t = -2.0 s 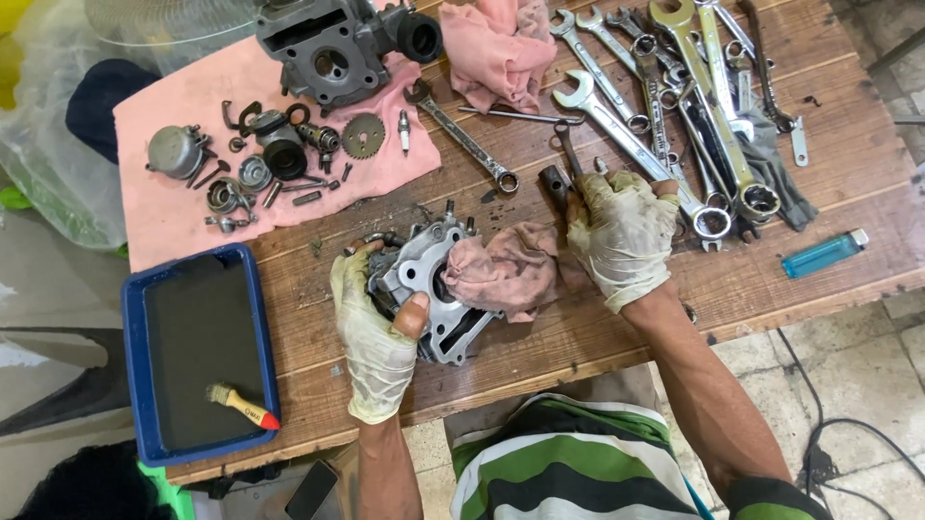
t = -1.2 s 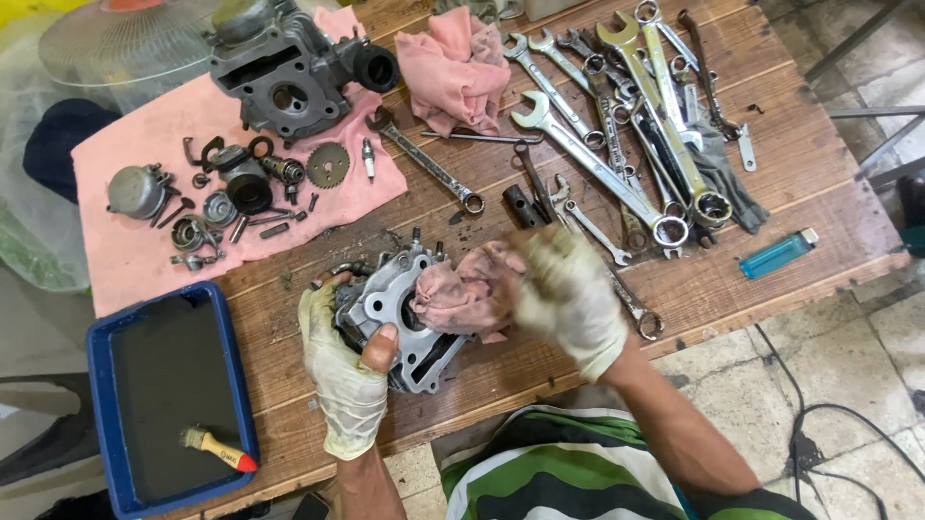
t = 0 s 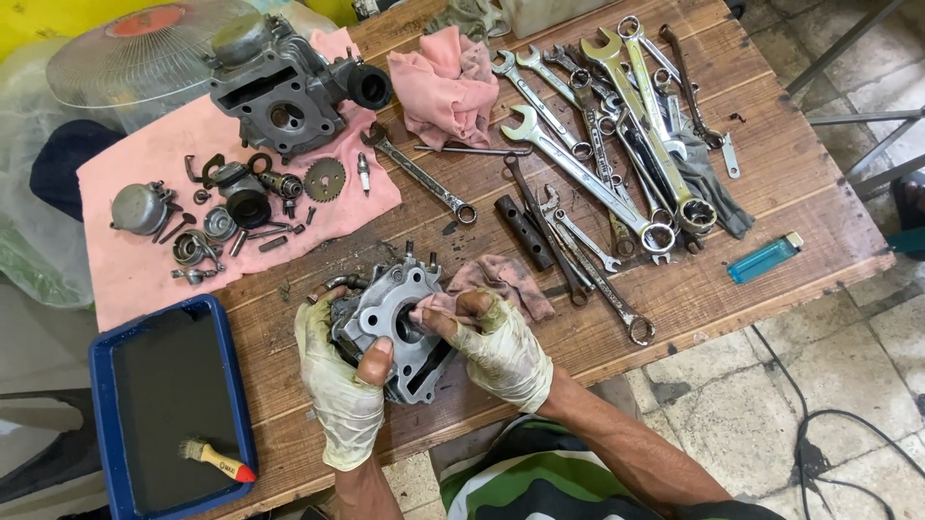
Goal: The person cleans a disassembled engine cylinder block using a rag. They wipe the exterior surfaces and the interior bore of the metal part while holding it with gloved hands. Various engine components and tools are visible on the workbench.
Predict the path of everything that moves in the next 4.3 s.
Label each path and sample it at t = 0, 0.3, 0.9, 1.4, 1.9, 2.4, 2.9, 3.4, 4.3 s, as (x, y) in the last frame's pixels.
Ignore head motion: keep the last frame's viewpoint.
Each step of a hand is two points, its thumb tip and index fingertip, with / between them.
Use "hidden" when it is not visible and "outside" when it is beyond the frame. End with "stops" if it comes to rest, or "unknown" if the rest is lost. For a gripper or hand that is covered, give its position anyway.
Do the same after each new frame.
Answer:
stained pink wiping rag: (488, 290) (492, 286) (503, 300) (501, 290) (501, 297) (490, 294) (471, 289) (474, 290) (454, 296)
right hand: (472, 317)/(422, 311) (501, 282)/(516, 289) (509, 324)/(513, 305) (486, 318)/(494, 316) (508, 301)/(517, 301) (480, 311)/(486, 304) (437, 365)/(413, 316) (432, 357)/(411, 309) (435, 331)/(418, 309)

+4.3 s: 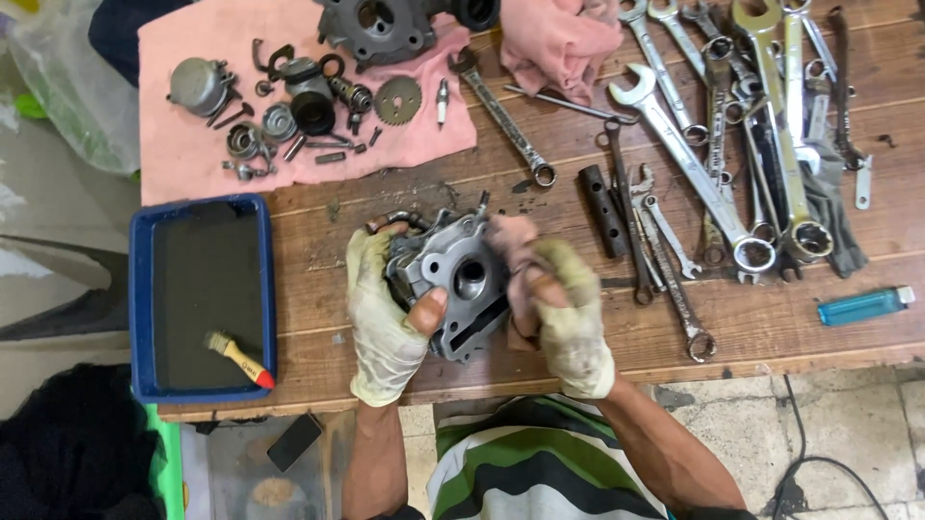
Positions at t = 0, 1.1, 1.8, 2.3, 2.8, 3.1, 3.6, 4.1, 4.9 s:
stained pink wiping rag: (517, 267) (468, 371) (494, 306) (493, 274) (472, 363) (489, 334) (502, 314) (499, 269) (517, 318)
right hand: (489, 298)/(477, 272) (495, 313)/(476, 295) (484, 319)/(473, 282) (453, 334)/(461, 283) (475, 336)/(464, 295) (490, 324)/(487, 311) (494, 294)/(496, 271) (465, 341)/(469, 275) (517, 313)/(503, 271)

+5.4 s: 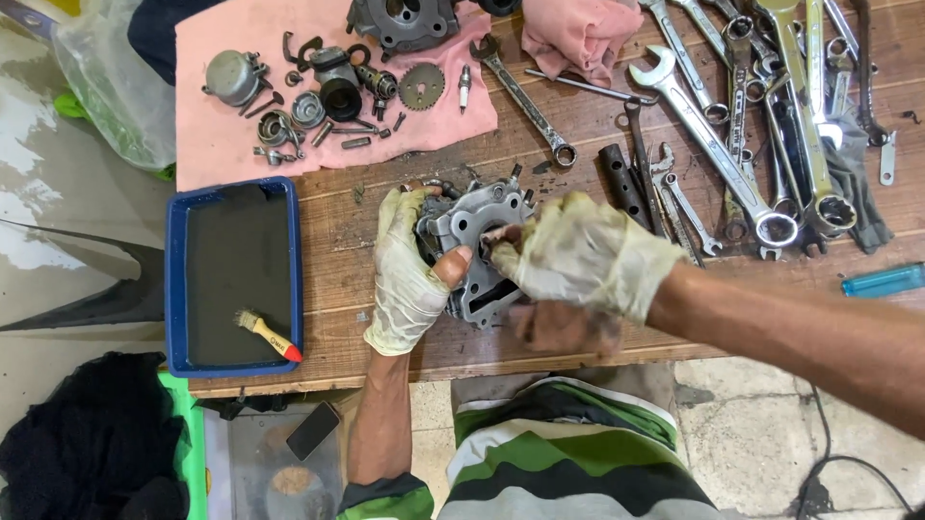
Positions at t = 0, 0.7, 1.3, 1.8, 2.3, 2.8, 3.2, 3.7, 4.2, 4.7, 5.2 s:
stained pink wiping rag: (556, 318) (511, 320) (546, 297) (583, 266) (542, 245) (529, 228) (515, 242) (529, 244) (495, 204) (541, 231) (507, 201)
right hand: (508, 243)/(485, 209) (511, 278)/(498, 250) (598, 260)/(577, 253) (626, 246)/(625, 213) (534, 263)/(548, 205) (512, 266)/(460, 231) (509, 284)/(516, 199) (507, 258)/(501, 239) (480, 210)/(476, 194) (526, 233)/(517, 230) (476, 204)/(476, 207)

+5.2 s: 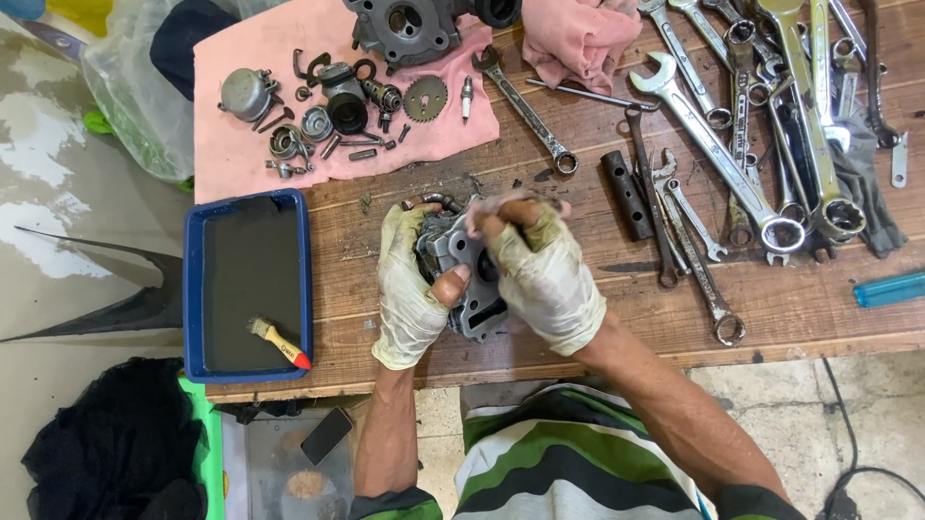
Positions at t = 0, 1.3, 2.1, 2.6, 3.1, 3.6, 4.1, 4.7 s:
stained pink wiping rag: (506, 214) (492, 237) (522, 264) (523, 270) (507, 295) (516, 329) (577, 225) (532, 267)
left hand: (472, 266)/(442, 207) (463, 257)/(442, 208) (454, 260)/(439, 217) (457, 268)/(438, 222) (460, 266)/(442, 220) (460, 268)/(444, 220) (460, 260)/(447, 217) (461, 255)/(439, 213)
right hand: (476, 217)/(476, 220) (498, 222)/(501, 209) (507, 256)/(505, 257) (514, 296)/(508, 284) (483, 326)/(467, 291) (498, 335)/(466, 316) (519, 293)/(530, 292) (500, 335)/(474, 318)

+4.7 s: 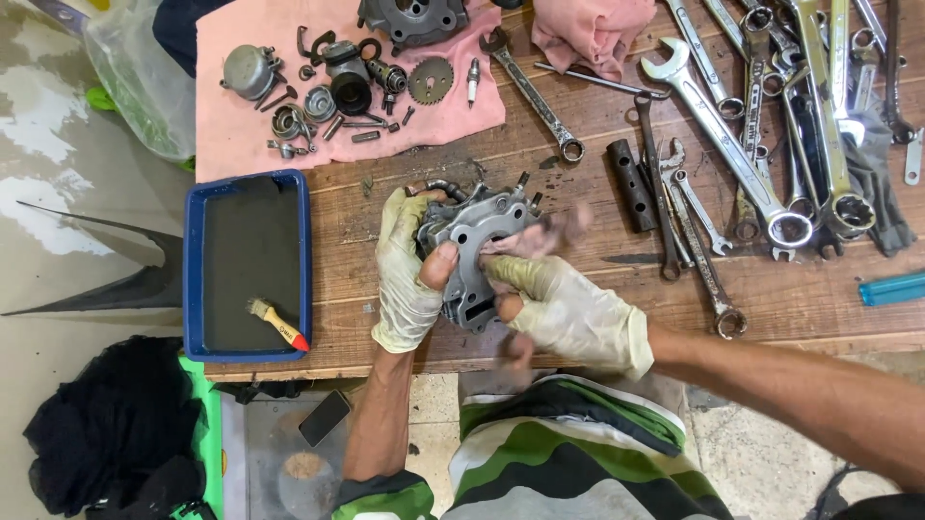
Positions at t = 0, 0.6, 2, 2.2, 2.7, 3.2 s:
stained pink wiping rag: (532, 253) (569, 313) (562, 261) (576, 263) (567, 251) (539, 259)
right hand: (496, 320)/(471, 302) (588, 297)/(555, 260) (535, 262)/(527, 256) (595, 252)/(594, 248) (571, 250)/(569, 242) (498, 274)/(493, 262)

